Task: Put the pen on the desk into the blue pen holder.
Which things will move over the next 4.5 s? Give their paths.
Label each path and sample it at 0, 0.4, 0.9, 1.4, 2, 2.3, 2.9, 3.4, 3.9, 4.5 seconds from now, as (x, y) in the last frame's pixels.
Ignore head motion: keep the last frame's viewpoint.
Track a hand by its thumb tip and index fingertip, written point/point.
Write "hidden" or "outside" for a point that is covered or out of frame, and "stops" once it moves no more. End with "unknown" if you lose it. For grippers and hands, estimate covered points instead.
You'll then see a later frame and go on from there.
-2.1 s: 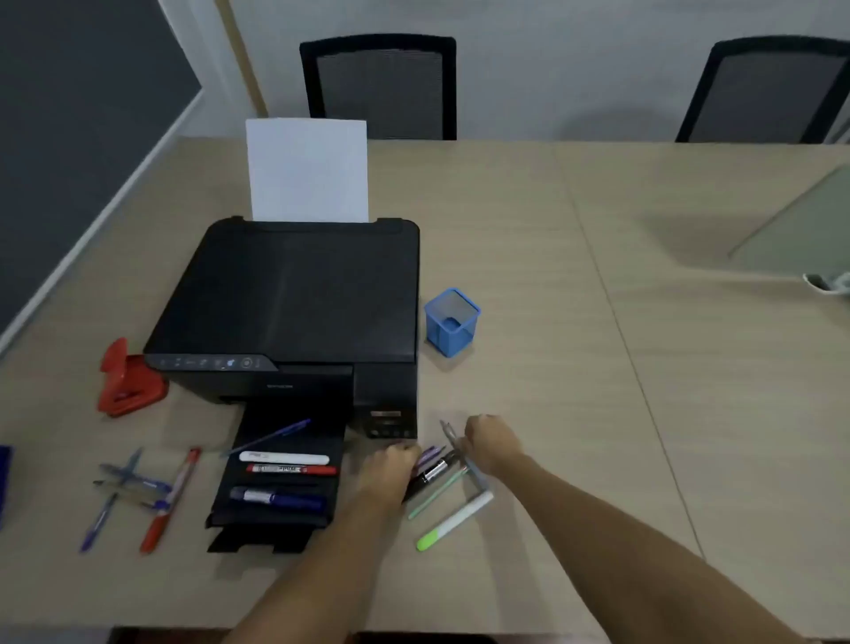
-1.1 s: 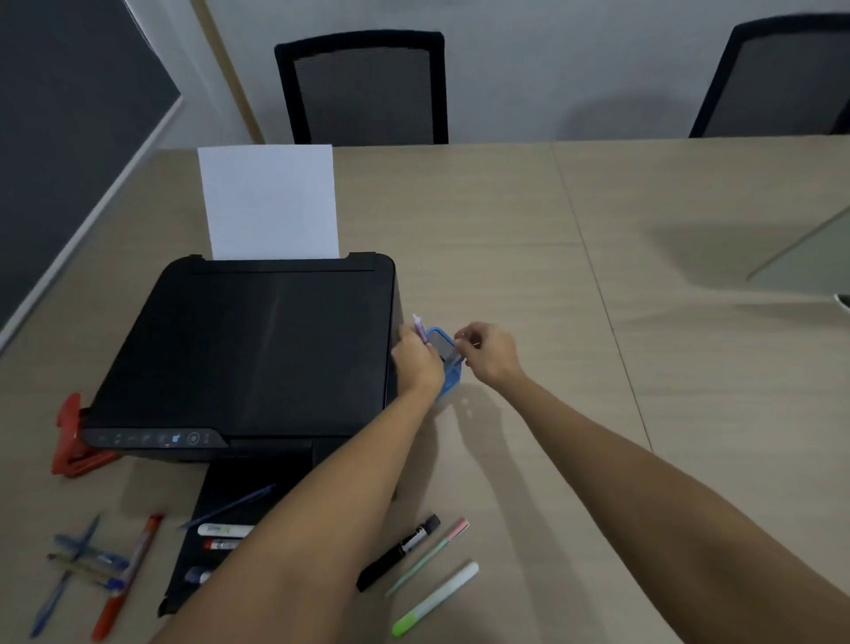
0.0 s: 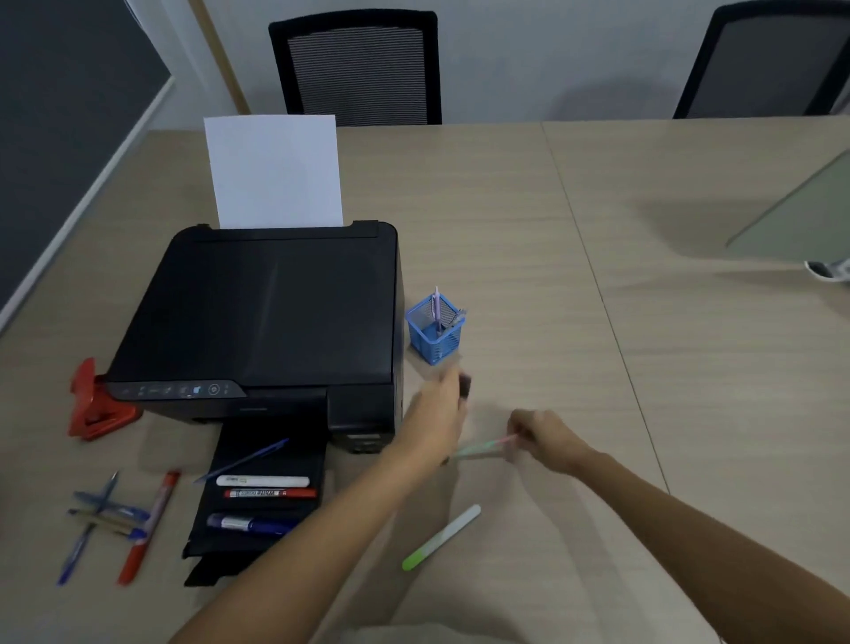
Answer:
black marker: (464, 389) (435, 307) (441, 326) stops
thin green and pink pen: (483, 446) (480, 301) (456, 320) hidden hidden hidden hidden hidden hidden hidden
white and green highlighter: (441, 536) (441, 536) (441, 536) (443, 534) (464, 472) (472, 319) (441, 315) (439, 315) hidden hidden
blue pen and white marker bunch: (256, 471) (256, 471) (256, 471) (278, 463) (287, 476) (291, 460) (289, 441) (408, 252) (439, 296) (401, 330)
left hand: (460, 396)/(461, 382) (423, 303)/(423, 304) (451, 371)/(459, 339) (261, 465)/(260, 451) (276, 481)/(281, 469) (270, 494)/(272, 477) (290, 465)/(282, 455) (418, 250)/(410, 262) (426, 294)/(429, 308) (340, 353)/(338, 322)
right hand: (520, 441)/(515, 441) (518, 303)/(520, 302) (477, 316)/(463, 315) (470, 534)/(462, 514) (492, 461)/(494, 464) (503, 323)/(502, 326) (456, 309)/(443, 302) (465, 324)/(469, 314) (466, 319)/(455, 316) (435, 253)/(431, 241)

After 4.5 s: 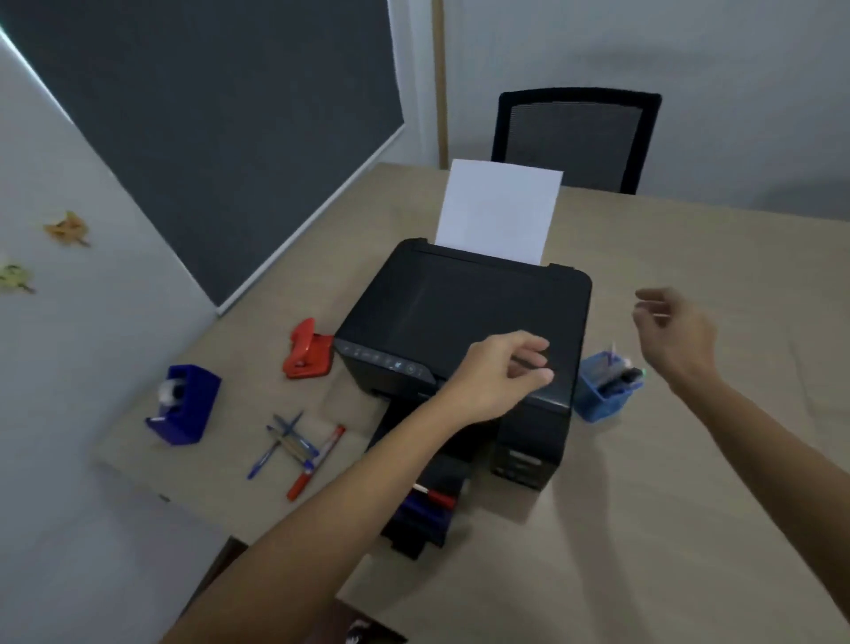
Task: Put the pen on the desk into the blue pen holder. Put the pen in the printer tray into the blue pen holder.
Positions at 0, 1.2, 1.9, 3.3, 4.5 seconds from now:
red and blue marker bunch: (429, 503) (376, 486) (375, 489) (659, 367) (662, 384)
red marker and ballpoint bunch: (309, 461) (309, 461) (288, 424) (617, 354) (631, 375)
blue mesh pen holder: (604, 389) (604, 389) (604, 389) (604, 389) (640, 401)
left hand: (546, 373)/(544, 346) (281, 462)/(283, 448) (292, 423)/(300, 426) (617, 362)/(621, 357) (637, 410)/(627, 348)
right hand: (643, 310)/(638, 299) (392, 480)/(399, 467) (382, 510)/(396, 487) (641, 377)/(646, 381) (681, 389)/(673, 376)

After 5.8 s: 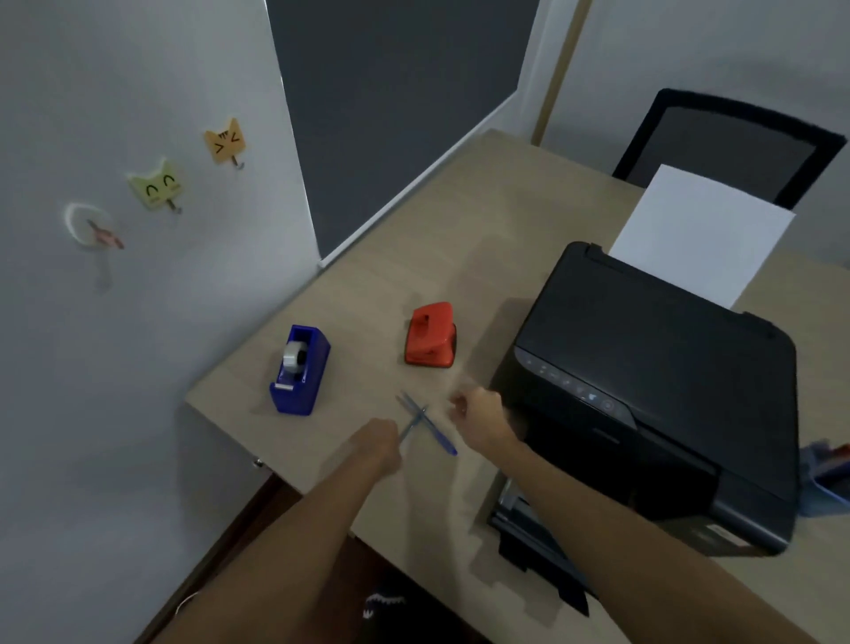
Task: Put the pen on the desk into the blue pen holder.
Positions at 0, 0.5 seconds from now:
slim blue ballpoint pen: (412, 425) (395, 414)
blue capped ballpoint pen: (430, 425) (427, 391)
left hand: (397, 451)/(388, 438) (378, 429)/(366, 434)

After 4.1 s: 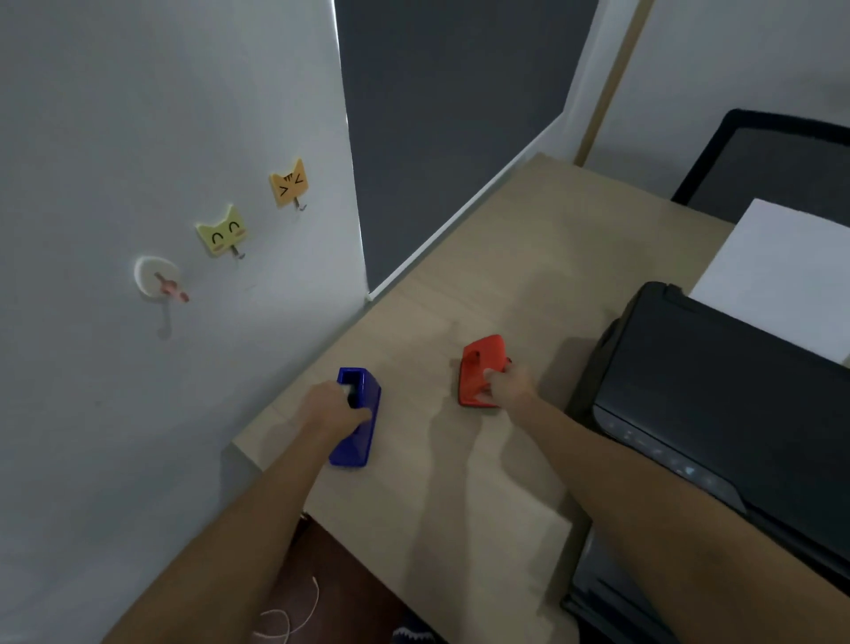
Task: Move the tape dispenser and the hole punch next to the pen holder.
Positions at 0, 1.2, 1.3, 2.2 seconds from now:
blue tape dispenser: (355, 417) outside outside outside
red hole punch: (483, 372) outside outside outside
left hand: (371, 414)/(347, 407) outside outside outside
right hand: (484, 374)/(488, 374) outside outside outside

